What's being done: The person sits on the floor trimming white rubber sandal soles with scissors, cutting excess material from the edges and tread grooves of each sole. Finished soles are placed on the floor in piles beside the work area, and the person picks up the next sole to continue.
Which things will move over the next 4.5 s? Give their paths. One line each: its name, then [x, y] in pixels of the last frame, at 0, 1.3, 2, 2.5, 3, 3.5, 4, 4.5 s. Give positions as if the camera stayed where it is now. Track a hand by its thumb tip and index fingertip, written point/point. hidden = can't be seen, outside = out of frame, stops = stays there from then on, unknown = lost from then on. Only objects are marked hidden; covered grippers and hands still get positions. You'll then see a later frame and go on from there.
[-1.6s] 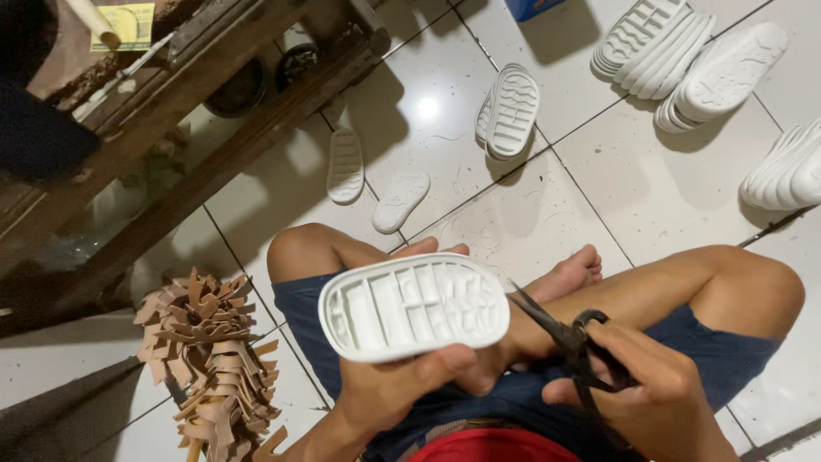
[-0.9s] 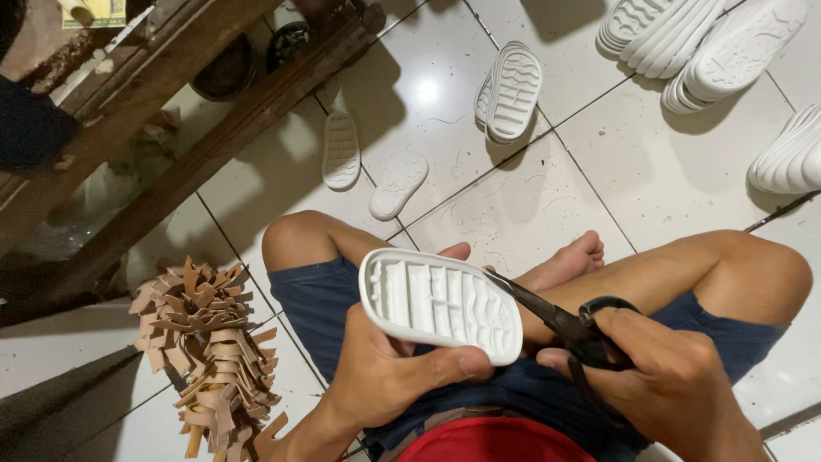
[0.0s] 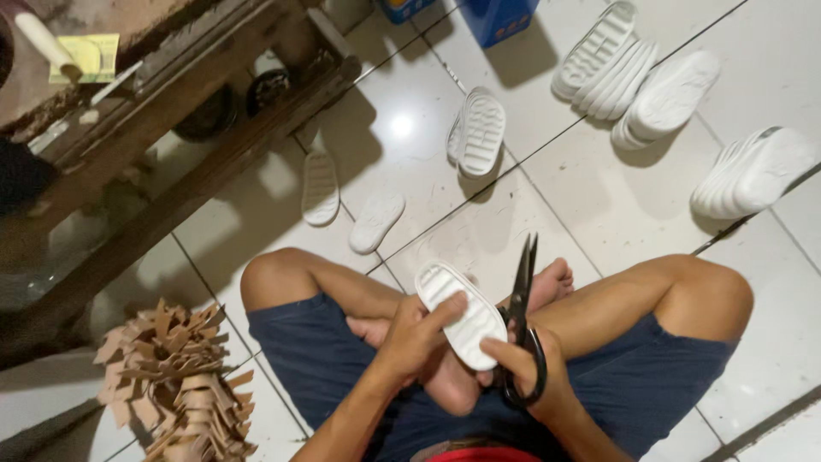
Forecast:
black scissors: [518, 318] [510, 321] [510, 300] [516, 309] [523, 306] [515, 312] [542, 317] [518, 307]
white rubber sole: [460, 314] [474, 116] stops
white rubber sole: [377, 221] [422, 279] [445, 326] [426, 357] [408, 344] [445, 343] [435, 348] [417, 303]
left hand: [459, 297]/[473, 284] [386, 283]/[391, 221] [412, 299]/[440, 259] [413, 300]/[451, 337] [410, 263]/[461, 314] [415, 278]/[468, 318] [424, 278]/[471, 311] [469, 347]/[444, 265]
right hand: [490, 344]/[489, 344] [498, 358]/[515, 326] [518, 326]/[532, 317] [524, 335]/[555, 329] [514, 342]/[531, 309] [518, 336]/[545, 306] [514, 345]/[528, 327] [501, 338]/[495, 334]

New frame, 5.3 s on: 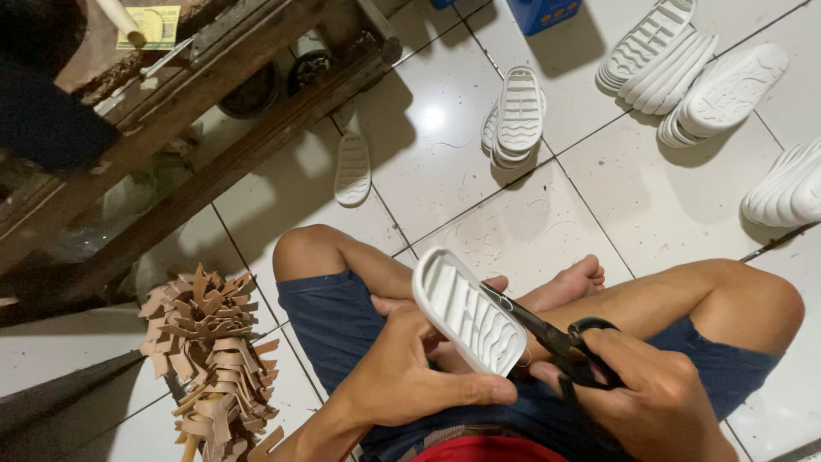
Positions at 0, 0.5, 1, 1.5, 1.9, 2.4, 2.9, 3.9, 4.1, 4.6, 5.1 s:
black scissors: [561, 344] [546, 319] [549, 321] [561, 332] [577, 291] [576, 339] [571, 337] [561, 322] [566, 310] [546, 231] [505, 251]
white rubber sole: [470, 312] [482, 309] [496, 337] [466, 384] [476, 347] [432, 319] [432, 301] [456, 292] [488, 301] [480, 211] [512, 81]
white rubber sole: [351, 169] [351, 169] [351, 169] [351, 169] [351, 169] [351, 169] [351, 169] [351, 169] [351, 169] [351, 169] [396, 160]
left hand: [505, 405]/[505, 302] [449, 300]/[447, 232] [464, 319]/[464, 258] [447, 305]/[484, 321] [479, 338]/[526, 313] [494, 339]/[463, 247] [483, 353]/[462, 271] [483, 321]/[494, 286] [499, 310]/[507, 294] [426, 195]/[428, 178] [397, 136]/[388, 122]
right hand: [557, 374]/[583, 371] [556, 352]/[565, 343] [562, 350]/[578, 328] [575, 359]/[594, 338] [546, 333]/[538, 325] [554, 381]/[580, 334] [554, 365]/[591, 353] [539, 345]/[544, 333] [528, 350]/[524, 337] [511, 274]/[512, 247] [482, 264]/[483, 262]

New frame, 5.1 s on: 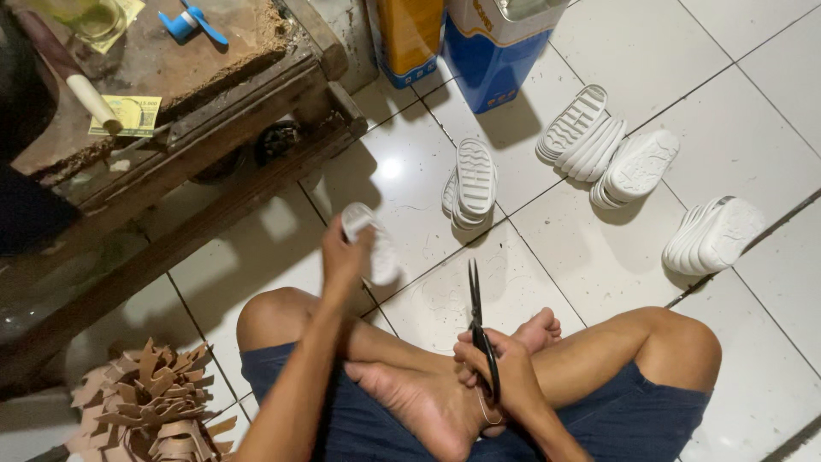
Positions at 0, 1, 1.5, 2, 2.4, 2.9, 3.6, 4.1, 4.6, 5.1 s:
black scissors: [478, 329] [502, 384] [523, 401] [522, 390] [514, 373] [522, 378] [546, 368] [522, 381] [530, 406] [532, 400]
white rubber sole: [369, 243] [460, 333] [459, 370] [464, 367] [473, 392] [463, 427] [464, 448] [395, 371] [416, 429] [409, 412]
left hand: [371, 222]/[362, 208] [469, 376]/[415, 318] [412, 349]/[413, 287] [431, 358]/[424, 296] [445, 374]/[438, 316] [430, 373]/[457, 343] [470, 374]/[483, 359] [465, 396]/[424, 316] [478, 423]/[435, 336] [476, 422]/[426, 336]
right hand: [459, 344]/[458, 339] [488, 420]/[499, 393] [514, 440]/[531, 392] [517, 419]/[529, 390] [526, 412]/[524, 402] [534, 399]/[548, 394] [523, 406]/[519, 373] [510, 415]/[511, 398] [515, 448]/[534, 408] [515, 429]/[549, 407]

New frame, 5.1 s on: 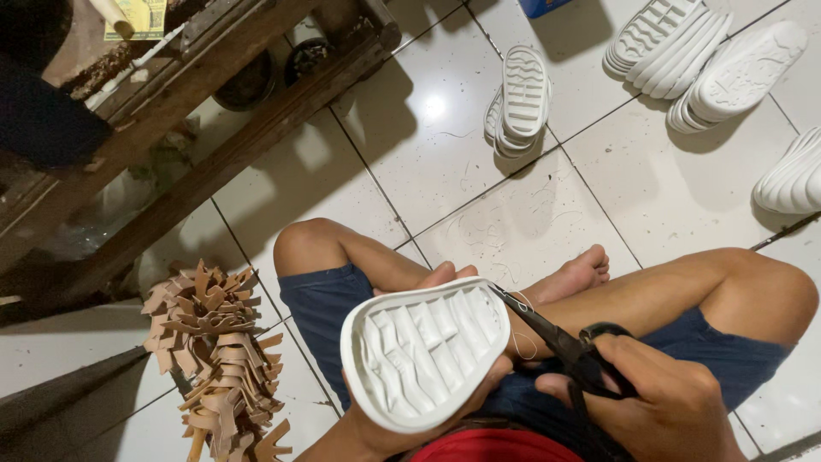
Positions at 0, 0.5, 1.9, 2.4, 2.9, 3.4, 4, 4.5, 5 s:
black scissors: [570, 350] [566, 344] [557, 348] [577, 319] [571, 340] [567, 341] [569, 329] [584, 324] [581, 313]
white rubber sole: [425, 353] [425, 344] [471, 315] [496, 334] [486, 319] [512, 350] [498, 378] [482, 379] [478, 371]
left hand: [499, 369]/[446, 272] [501, 374]/[448, 274] [495, 393]/[504, 334] [501, 416]/[531, 310] [438, 314]/[452, 234] [469, 350]/[475, 268] [463, 341]/[490, 288] [471, 326]/[505, 336] [463, 299]/[498, 332]
right hand: [546, 379]/[589, 359] [541, 385]/[588, 365] [532, 378]/[570, 363] [539, 369]/[527, 323] [559, 392]/[593, 332] [577, 368]/[593, 358] [582, 354]/[607, 345] [590, 356]/[624, 344] [592, 332]/[616, 324]

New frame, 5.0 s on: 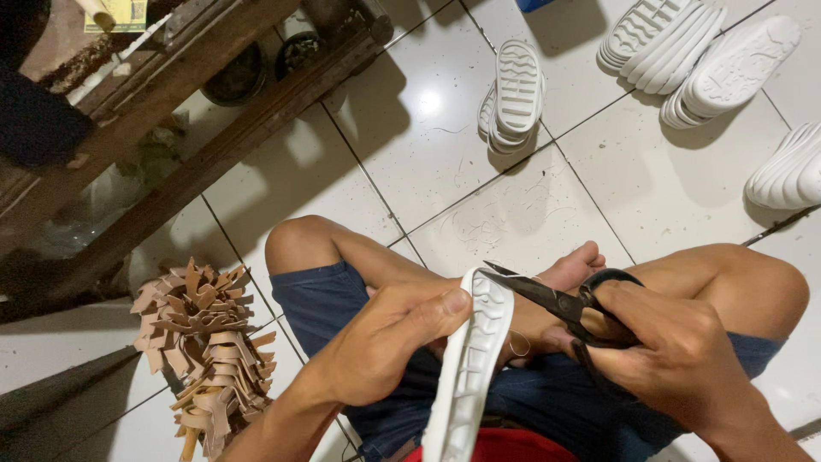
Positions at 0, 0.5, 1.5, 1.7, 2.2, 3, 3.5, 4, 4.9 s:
black scissors: [572, 308] [578, 314] [583, 333] [578, 312] [565, 332] [560, 332] [516, 277] [487, 210] [487, 210]
white rubber sole: [468, 367] [466, 371] [465, 345] [475, 369] [412, 296] [489, 325] [470, 240] [520, 63] hidden
stack of white soles: [509, 113] [509, 113] [509, 113] [509, 113] [509, 113] [509, 113] [509, 113] [509, 113] [538, 68]
left hand: [452, 295]/[488, 328] [460, 291]/[492, 343] [442, 274]/[500, 308] [455, 283]/[529, 318] [465, 344]/[432, 244] [502, 389]/[514, 338] [484, 218]/[488, 216] [537, 74]/[493, 55] [553, 66]/outside
right hand: [583, 328]/[608, 319] [572, 351]/[615, 339] [584, 353]/[617, 345] [554, 362]/[543, 341] [545, 396]/[576, 341] [565, 352]/[590, 336] [508, 284]/[520, 267] [543, 120]/[548, 111] [520, 82]/outside

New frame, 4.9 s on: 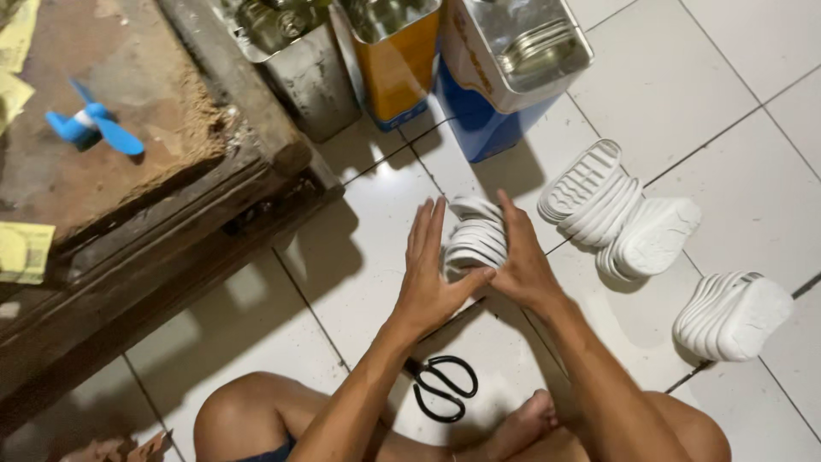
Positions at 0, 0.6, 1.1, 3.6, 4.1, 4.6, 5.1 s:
black scissors: [430, 379] [430, 379] [430, 379] [390, 351] [401, 387] [452, 439] [632, 402]
stack of white soles: [475, 239] [474, 245] [483, 253] outside hidden hidden hidden
left hand: [489, 274]/[440, 203] [491, 296]/[428, 213] [514, 315]/[480, 230] outside outside [351, 420]/[348, 394] [568, 321]/[562, 300]
right hand: [458, 280]/[495, 191] [465, 292]/[493, 208] [468, 298]/[511, 216] [405, 356]/[417, 338] [420, 398]/[429, 375] [448, 429]/[445, 410] [570, 379]/[568, 373]

